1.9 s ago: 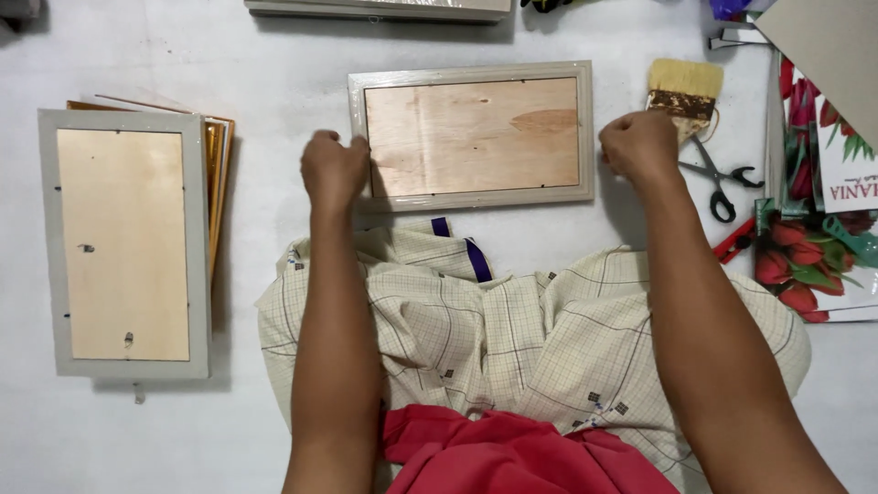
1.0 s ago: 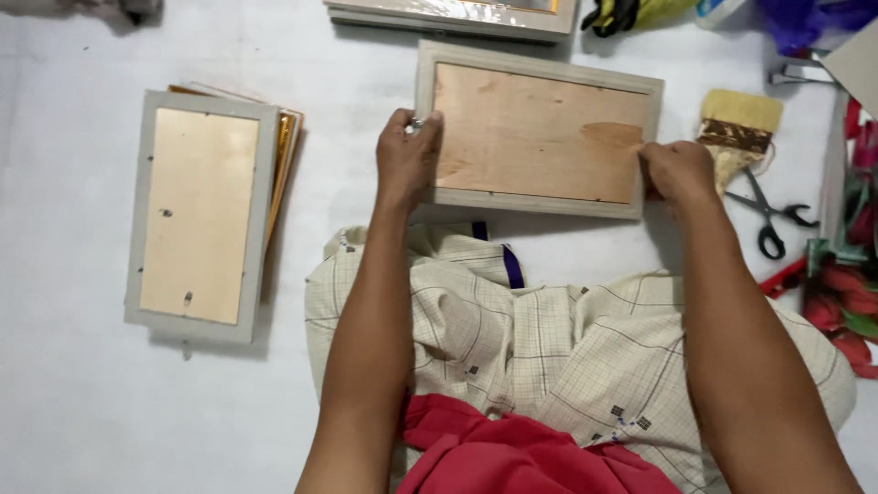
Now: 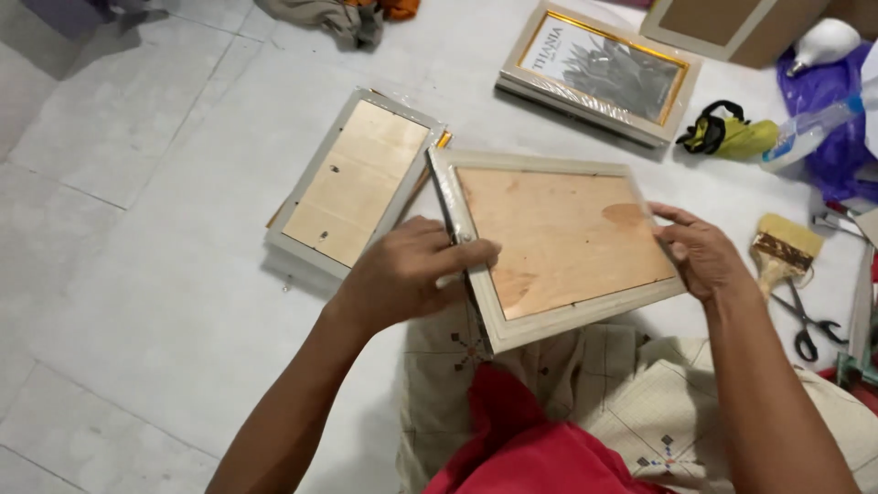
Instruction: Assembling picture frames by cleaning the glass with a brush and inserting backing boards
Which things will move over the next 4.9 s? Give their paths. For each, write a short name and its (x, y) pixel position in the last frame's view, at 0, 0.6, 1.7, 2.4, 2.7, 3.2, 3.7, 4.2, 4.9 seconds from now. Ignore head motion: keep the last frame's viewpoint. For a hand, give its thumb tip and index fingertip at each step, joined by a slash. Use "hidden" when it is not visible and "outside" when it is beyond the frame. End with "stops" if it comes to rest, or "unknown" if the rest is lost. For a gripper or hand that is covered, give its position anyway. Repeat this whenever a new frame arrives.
black picture frame with tulip print: (556, 244) (461, 210) (329, 174) (326, 171) (337, 164) (347, 180) (350, 170) (350, 168) (350, 177)
left hand: (461, 279)/(490, 253) (367, 230)/(365, 222) (270, 230)/(286, 234) (267, 233)/(274, 238) (309, 206)/(255, 201) (421, 160)/(415, 137) (419, 153)/(414, 133) (419, 154)/(416, 130) (378, 130)/(337, 110)
right hand: (661, 231)/(649, 205) (649, 152)/(568, 178) (596, 199)/(547, 211) (605, 211)/(555, 221) (541, 240)/(551, 239) (502, 244)/(545, 200) (502, 249)/(547, 203) stops

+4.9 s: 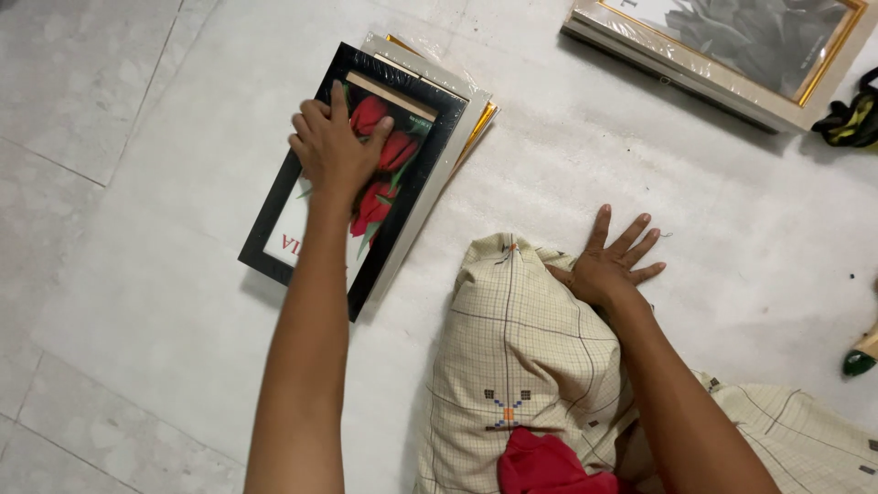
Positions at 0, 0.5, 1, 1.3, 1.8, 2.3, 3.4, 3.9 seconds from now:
black picture frame with tulip print: (355, 178) (353, 183) (355, 187) (327, 194) stops
beige picture frame with gold trim: (720, 40) (720, 40) (720, 40) (720, 40) (720, 40) (720, 40) outside outside
left hand: (389, 115)/(333, 85) (389, 125)/(338, 72) (390, 130)/(346, 90) (416, 422)/(404, 387) (501, 429)/(529, 396) (677, 284)/(776, 271) (610, 135)/(599, 136) (615, 123)/(597, 134)
right hand: (543, 266)/(612, 211) (542, 269)/(611, 212) (542, 275)/(607, 218) (538, 276)/(601, 218) (569, 290)/(592, 243) (630, 256)/(641, 239) (774, 85)/(763, 106) (785, 72)/(772, 73)

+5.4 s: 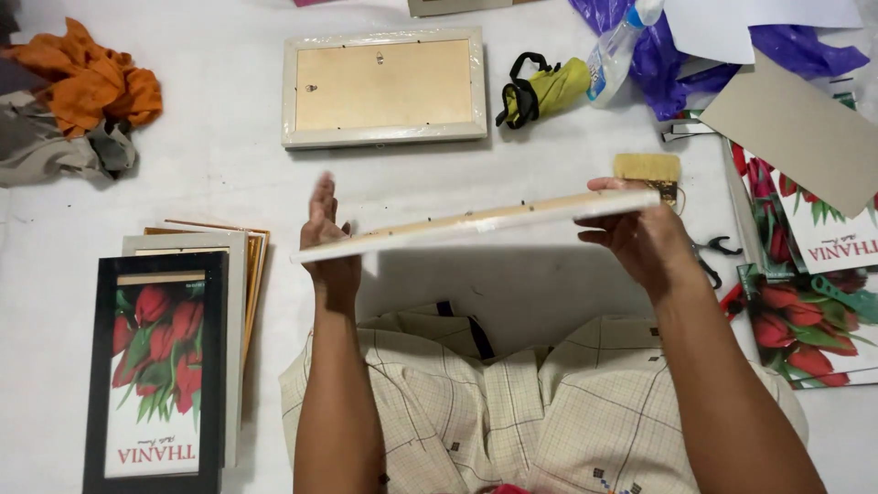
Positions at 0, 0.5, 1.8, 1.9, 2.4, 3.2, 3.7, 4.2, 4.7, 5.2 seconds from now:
beige picture frame with gold trim: (477, 225) (496, 203) (479, 246) (480, 247) (484, 267) (498, 261) stops
wooden backing board: (477, 218) (498, 203) (485, 237) (486, 238) (487, 240) (481, 234) stops
left hand: (317, 207)/(322, 167) (364, 213)/(363, 190) (391, 241)/(378, 231) (390, 242)/(380, 233) (395, 255)/(374, 229) (399, 250)/(398, 249) (396, 252)/(400, 264) (395, 250)/(401, 259) (396, 250)/(399, 251) (400, 249)/(396, 250)
right hand: (624, 183)/(596, 185) (627, 196)/(644, 134) (571, 235)/(593, 187) (572, 235)/(593, 186) (565, 243)/(584, 198) (560, 248)/(568, 230) (567, 242)/(575, 240) (568, 243)/(573, 238) (564, 247)/(575, 243) (564, 248)/(576, 248)

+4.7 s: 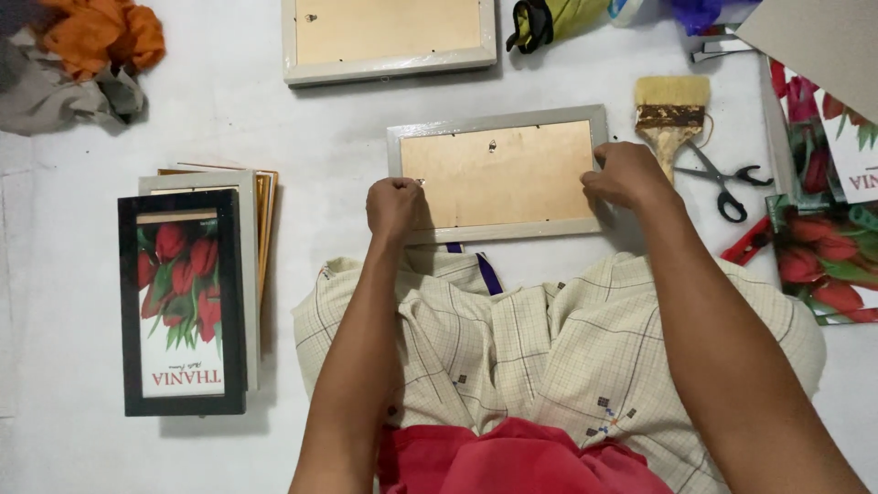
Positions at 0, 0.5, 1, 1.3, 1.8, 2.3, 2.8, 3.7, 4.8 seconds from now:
left hand: (413, 190)/(416, 192) (417, 189)/(414, 191) (417, 190)/(414, 194) (417, 190)/(415, 195) (429, 207)/(412, 197) (417, 196)/(413, 194) (416, 191)/(417, 194) (416, 192)/(416, 200) (415, 170)/(405, 176)

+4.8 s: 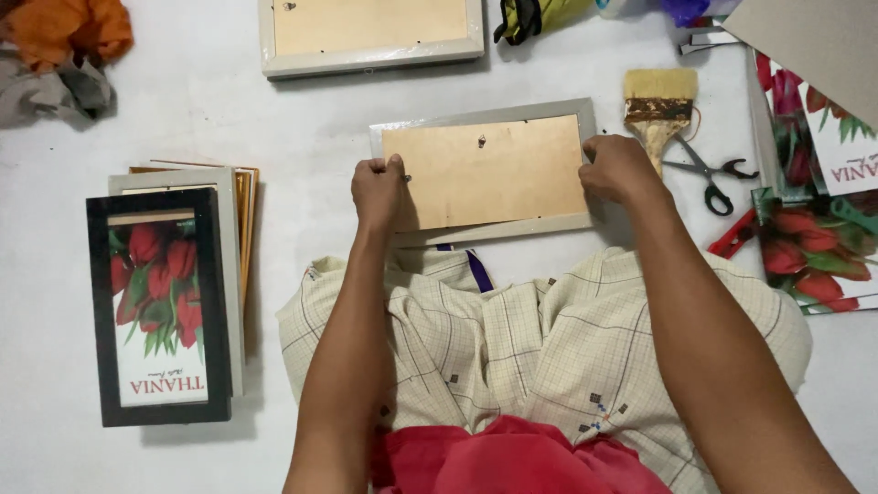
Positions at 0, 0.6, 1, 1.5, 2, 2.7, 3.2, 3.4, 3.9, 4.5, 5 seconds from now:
wooden backing board: (484, 173) (479, 171) (470, 175) (488, 117) (364, 10) (367, 3) stops
left hand: (401, 161)/(391, 167) (386, 148)/(397, 161) (367, 142)/(373, 161) (385, 155)/(389, 140) (346, 80)/(355, 76) (405, 173)/(388, 173) (432, 184)/(407, 168) (433, 192)/(410, 175) (431, 196)/(412, 190) (480, 189)/(478, 187) (476, 192)/(488, 170)
right hand: (587, 173)/(587, 161) (585, 176)/(589, 171) (584, 170)/(594, 173) (632, 85)/(618, 107) (634, 64)/(602, 89) (584, 130)/(584, 129) (596, 155)/(587, 161) (593, 160)/(584, 167) (567, 172)/(585, 163) (491, 219)/(502, 173) (491, 198)/(496, 194)

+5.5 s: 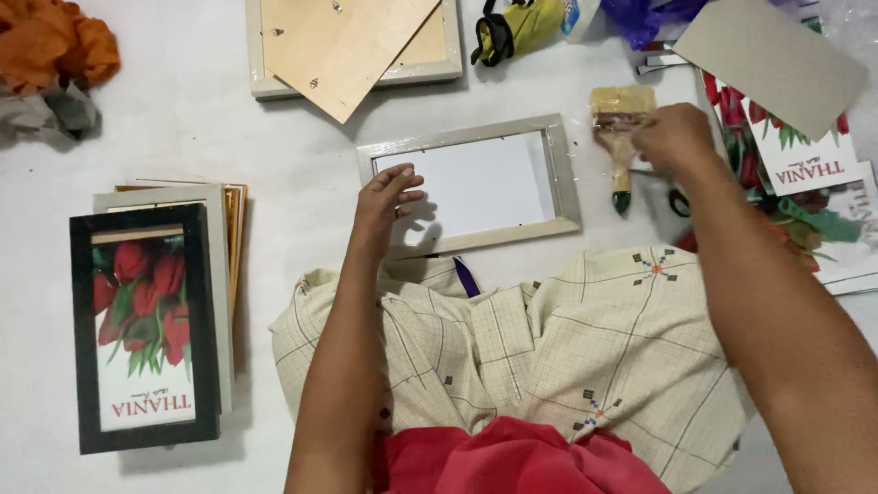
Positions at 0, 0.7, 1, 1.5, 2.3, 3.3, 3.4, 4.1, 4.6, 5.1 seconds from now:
beige picture frame with gold trim: (466, 187) (466, 187) (462, 187) (462, 184) (467, 181) (396, 157) (396, 165) (468, 189) (486, 178) (475, 178)
clear plastic sheet with black writing: (604, 137) (540, 151) (540, 151) (540, 151) (540, 151) (289, 142) (285, 154) (320, 209) stops
left hand: (411, 170)/(411, 167) (413, 180)/(402, 174) (379, 196)/(343, 191) (398, 182)/(386, 146) (447, 146)/(432, 130) (355, 194)/(343, 193) (361, 205)/(347, 208) (455, 240)/(458, 254) (494, 243)/(493, 248) (380, 198)/(355, 159)
right hand: (638, 141)/(641, 144) (609, 172)/(618, 174) (568, 177)/(585, 187) (527, 233)/(543, 244) (473, 242)/(481, 248) (540, 166)/(513, 150) (520, 183)/(519, 156) (543, 173)/(561, 147) (561, 158)/(602, 132) (570, 146)/(567, 123)

